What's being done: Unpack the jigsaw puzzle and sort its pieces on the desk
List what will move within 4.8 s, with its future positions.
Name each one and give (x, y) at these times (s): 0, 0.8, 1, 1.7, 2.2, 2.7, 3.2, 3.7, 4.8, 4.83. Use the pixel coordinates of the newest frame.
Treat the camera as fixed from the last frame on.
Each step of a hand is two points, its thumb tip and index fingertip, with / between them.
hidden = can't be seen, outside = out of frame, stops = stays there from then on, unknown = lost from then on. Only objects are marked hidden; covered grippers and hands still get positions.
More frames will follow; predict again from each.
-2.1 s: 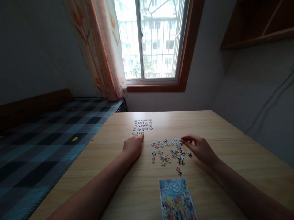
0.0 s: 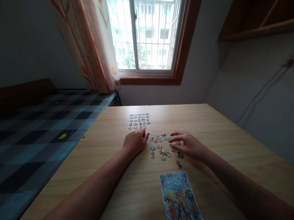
left hand: (147, 134)/(144, 137) (151, 138)/(146, 141) (160, 148)/(159, 150) (157, 146)/(162, 145) (148, 138)/(149, 139) (151, 141)/(144, 145) (151, 141)/(144, 145) (149, 137)/(142, 141) (147, 135)/(141, 139) (147, 135)/(141, 139)
right hand: (171, 143)/(169, 141) (172, 149)/(170, 147) (172, 147)/(170, 144) (175, 149)/(171, 148) (182, 146)/(171, 145) (180, 146)/(170, 145) (170, 153)/(162, 147) (167, 148)/(165, 148) stops

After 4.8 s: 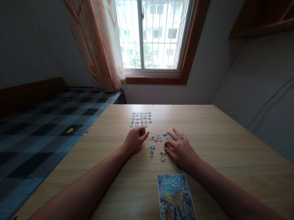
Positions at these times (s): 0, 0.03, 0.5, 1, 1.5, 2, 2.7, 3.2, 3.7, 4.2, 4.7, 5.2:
small pastel puzzle piece: (164, 147) (165, 147) (167, 145) (170, 145) (160, 139) (156, 134) (151, 128) (150, 128) (150, 124) stops
left hand: (147, 133)/(141, 137) (147, 133)/(141, 137) (147, 133)/(140, 137) (166, 152)/(171, 149) (157, 142)/(159, 141) (148, 135)/(146, 139) (150, 129)/(150, 129) (148, 132)/(150, 133) (144, 130)/(149, 126) (155, 132)/(160, 129) (157, 137)/(164, 135) (155, 136)/(163, 134)
right hand: (167, 149)/(166, 148) (167, 149)/(166, 148) (170, 145)/(170, 146) (170, 150)/(166, 141) (174, 144)/(169, 136) (194, 127)/(189, 126) (191, 129)/(187, 128) (191, 129)/(188, 129) (190, 131)/(185, 130) (184, 136)/(177, 134) (185, 139)/(177, 138) (186, 138)/(177, 138)

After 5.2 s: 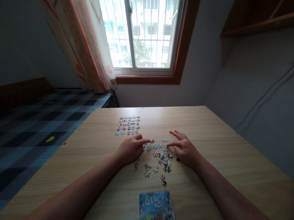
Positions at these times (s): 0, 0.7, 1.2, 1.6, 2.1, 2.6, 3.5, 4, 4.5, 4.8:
blue patterned puzzle piece: hidden hidden hidden (162, 155) (162, 155) (162, 155) (162, 156) (163, 155) (164, 150) (161, 149)
left hand: (142, 146)/(151, 142) (139, 142)/(145, 143) (139, 142)/(146, 142) (140, 144)/(145, 147) (146, 157)/(158, 158) (147, 159)/(161, 154) (158, 156)/(160, 156) (155, 158)/(157, 159) (160, 156)/(161, 152) (156, 150)/(156, 152)
right hand: (175, 147)/(166, 146) (167, 150)/(161, 146) (172, 142)/(165, 139) (179, 137)/(170, 146) (173, 144)/(167, 152) (172, 147)/(165, 156) (167, 156)/(164, 156) (165, 156)/(162, 156) (168, 153)/(165, 154) (167, 152)/(164, 152)

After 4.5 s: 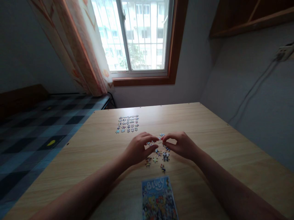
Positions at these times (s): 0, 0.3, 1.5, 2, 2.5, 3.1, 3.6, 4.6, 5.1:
blue patterned puzzle piece: (161, 141) (158, 141) (112, 123) (116, 119) stops
left hand: (158, 146)/(159, 143) (154, 142)/(154, 144) (110, 126)/(113, 124) (113, 122)/(116, 119) (112, 122)/(115, 119) (112, 123)/(115, 119) (110, 121)/(108, 118) (108, 129)/(99, 127) (107, 130)/(101, 127)
right hand: (164, 144)/(162, 145) (164, 143)/(161, 143) (173, 133)/(169, 131) (172, 134)/(168, 133) (172, 134)/(168, 133) (174, 131)/(170, 130) (171, 134)/(164, 134) (172, 130)/(173, 125) (173, 132)/(166, 129)

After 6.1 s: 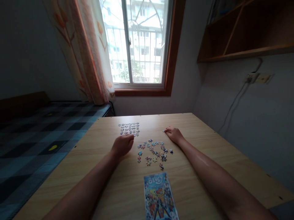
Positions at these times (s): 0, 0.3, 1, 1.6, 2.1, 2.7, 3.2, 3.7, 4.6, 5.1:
light blue puzzle piece: (164, 131) (160, 126) (159, 121) stops
dark blue puzzle piece: (150, 141) (150, 141) (150, 141) (150, 141) (150, 141) (150, 141) (157, 130) (163, 122) stops
left hand: (131, 140)/(131, 144) (135, 143)/(133, 148) (135, 144)/(133, 148) (135, 144)/(134, 148) (135, 144)/(136, 148) (136, 144)/(138, 146) stops
right hand: (166, 132)/(164, 133) (161, 127)/(160, 126) (161, 122)/(159, 122) (161, 122)/(160, 122) (158, 124)/(159, 118) (152, 141)/(150, 141) (160, 131)/(158, 131) (164, 124)/(163, 122) (163, 125)/(161, 121) (149, 133)/(149, 134)

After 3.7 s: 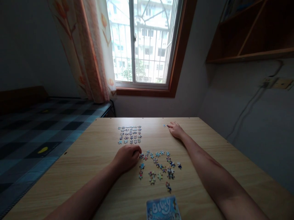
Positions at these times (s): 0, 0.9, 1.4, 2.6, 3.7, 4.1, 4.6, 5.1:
pale blue puzzle piece: (148, 152) (148, 152) (148, 152) (166, 133) hidden hidden hidden hidden
right hand: (169, 128)/(167, 126) (168, 129)/(165, 125) (153, 140)/(152, 140) (167, 133)/(166, 134) (166, 130)/(162, 126) stops

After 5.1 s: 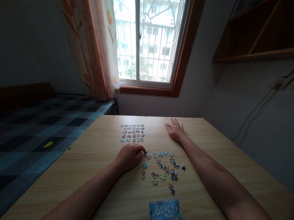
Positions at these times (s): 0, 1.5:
blue and purple puzzle piece: (146, 153) (161, 133)
right hand: (169, 129)/(165, 125) (164, 133)/(161, 133)

